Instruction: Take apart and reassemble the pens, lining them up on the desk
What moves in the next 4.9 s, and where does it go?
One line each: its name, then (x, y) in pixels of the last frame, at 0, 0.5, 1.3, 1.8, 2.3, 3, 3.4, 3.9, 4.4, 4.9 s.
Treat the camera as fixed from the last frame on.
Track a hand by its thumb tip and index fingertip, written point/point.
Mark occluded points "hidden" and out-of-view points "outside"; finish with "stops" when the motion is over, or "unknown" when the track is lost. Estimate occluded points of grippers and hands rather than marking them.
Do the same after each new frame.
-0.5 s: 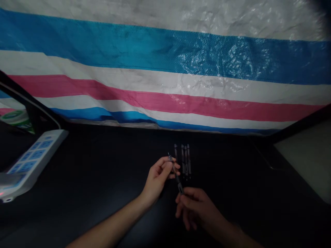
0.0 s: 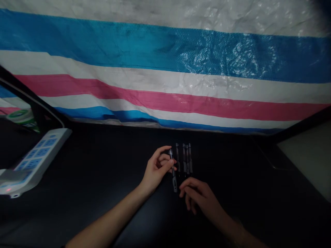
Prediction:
clear pen with grey grip: (173, 174) (173, 175) (173, 174) (170, 169) (174, 162) (175, 156) (176, 155) (175, 159) stops
clear pen with grey grip: (185, 161) (185, 161) (185, 161) (185, 161) (185, 161) (185, 161) (186, 161) (200, 163) (175, 177) (174, 182)
left hand: (176, 161)/(171, 148) (175, 162)/(171, 150) (175, 160)/(170, 149) (170, 154)/(166, 146) (170, 157)/(168, 143) (181, 178)/(184, 168) (180, 177)/(184, 166) (172, 158)/(172, 152) (168, 153)/(172, 154) (171, 155)/(175, 159)
right hand: (183, 186)/(180, 191) (183, 188)/(180, 192) (182, 189)/(180, 193) (182, 189)/(180, 193) (182, 191)/(179, 194) (187, 179)/(181, 176) (187, 182)/(181, 178) (218, 175)/(216, 172) (188, 211)/(180, 210) (182, 210)/(176, 190)

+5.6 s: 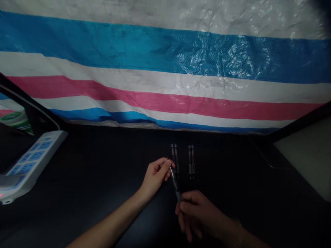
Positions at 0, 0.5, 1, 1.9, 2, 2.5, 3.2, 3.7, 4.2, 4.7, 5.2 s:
clear pen with grey grip: (175, 185) (175, 183) (174, 184) (173, 184) (173, 184) (168, 180) (174, 184) stops
left hand: (173, 160)/(175, 168) (170, 158)/(172, 167) (169, 157)/(173, 166) (169, 157)/(172, 165) (169, 157)/(172, 165) (158, 151)/(162, 157) (167, 158)/(170, 166) stops
right hand: (176, 203)/(176, 214) (177, 205)/(177, 206) (179, 194)/(175, 202) (179, 199)/(177, 200) (178, 199)/(174, 202) (177, 223)/(180, 212) (176, 209)/(180, 205) (179, 194)/(175, 202) (180, 191)/(177, 202) stops

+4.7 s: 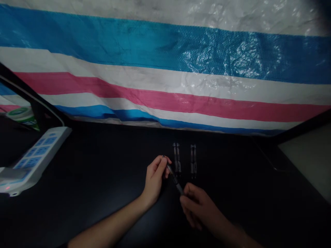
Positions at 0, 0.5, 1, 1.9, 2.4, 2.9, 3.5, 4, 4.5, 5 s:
clear pen with grey grip: (175, 180) (176, 182) (176, 181) (176, 177) (175, 177) (173, 176) (173, 174) (169, 169) (173, 162) (174, 161)
left hand: (167, 157)/(171, 164) (168, 158)/(171, 165) (169, 158)/(173, 166) (174, 161)/(170, 147) (174, 160)/(171, 150) (173, 158)/(168, 150) (173, 157)/(168, 149) (170, 153)/(165, 144) (171, 159)/(171, 148) (175, 170)/(179, 169)
right hand: (179, 193)/(182, 201) (180, 191)/(179, 200) (183, 194)/(183, 208) (184, 186)/(176, 193) (182, 189)/(176, 194) (181, 193)/(177, 196) (183, 194)/(182, 202) (184, 197)/(183, 204) (183, 198)/(181, 205) (194, 178)/(186, 175)

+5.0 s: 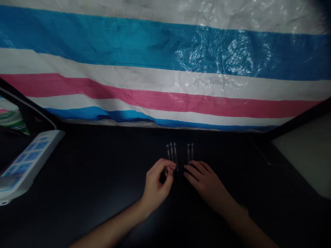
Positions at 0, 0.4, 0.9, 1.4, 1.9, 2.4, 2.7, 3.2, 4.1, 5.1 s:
clear pen with grey grip: (189, 159) (188, 162) (200, 177) (185, 192) (182, 198) (182, 195) (179, 192) (176, 187) (177, 189) (175, 183)
left hand: (171, 170)/(176, 168) (185, 192)/(190, 193) (181, 187)/(189, 198) (164, 189)/(175, 206) (163, 187)/(170, 205) (164, 194)/(168, 204) (160, 182)/(163, 200) (158, 179)/(161, 195) (158, 178)/(159, 199) (153, 173)/(155, 195)
right hand: (191, 176)/(183, 174) (189, 178)/(183, 178) (224, 176)/(226, 182) (213, 192)/(209, 196) (206, 185)/(199, 195) (197, 183)/(200, 201) (193, 193)/(195, 197) (198, 186)/(197, 205) (202, 189)/(198, 198) (221, 188)/(221, 187)

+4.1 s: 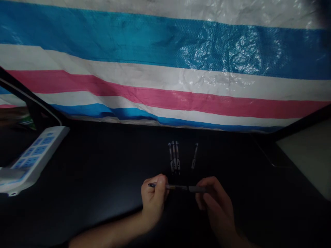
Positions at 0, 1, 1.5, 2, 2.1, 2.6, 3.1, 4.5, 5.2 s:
clear pen with grey grip: (179, 187) (177, 182) (178, 187) (175, 188) (175, 188) (172, 183) (171, 187) (174, 175) (169, 170)
left hand: (160, 176)/(161, 196) (155, 170)/(156, 192) (158, 175)/(159, 196) (156, 174)/(157, 197) (157, 173)/(157, 197) (154, 169)/(157, 192) (154, 169)/(156, 193) (175, 175)/(176, 165) (171, 162)/(163, 142)
right hand: (204, 188)/(200, 197) (223, 188)/(224, 187) (204, 191)/(201, 188) (193, 195)/(187, 191) (193, 195)/(187, 194) (192, 192)/(189, 185) (190, 195)/(185, 204) (185, 184)/(179, 191) (183, 186)/(176, 188)

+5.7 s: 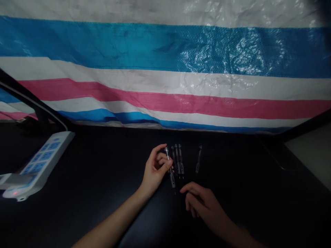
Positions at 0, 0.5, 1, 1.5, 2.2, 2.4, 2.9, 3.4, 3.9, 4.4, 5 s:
clear pen with grey grip: (178, 162) (178, 162) (178, 162) (178, 162) (178, 162) (178, 162) (182, 165) (185, 163) stops
clear pen with grey grip: (182, 162) (182, 162) (182, 162) (182, 162) (182, 162) (182, 162) (185, 164) (193, 165) stops
clear pen with grey grip: (171, 171) (170, 174) (168, 165) (170, 162) (175, 160) (173, 162) (175, 162) stops
clear pen with grey grip: (198, 162) (198, 162) (198, 162) (198, 162) (198, 162) (198, 162) (199, 164) (199, 165) (207, 170) (212, 174) (186, 192)
left hand: (173, 161)/(165, 146) (172, 162)/(165, 148) (170, 156)/(162, 141) (180, 178)/(178, 155) (183, 180)/(183, 163) (178, 172)/(180, 161) (175, 169)/(181, 162) (174, 168)/(180, 162) (174, 169)/(179, 164) (192, 189)/(194, 203) (166, 180)/(171, 200)
right hand: (185, 194)/(180, 195) (184, 198)/(179, 200) (185, 194)/(179, 198) (187, 194)/(181, 196) (206, 178)/(191, 169) (202, 178)/(191, 175) (202, 178)/(193, 179) (203, 176)/(195, 174) (217, 174)/(220, 172) (232, 174)/(238, 177) (211, 191)/(206, 193)

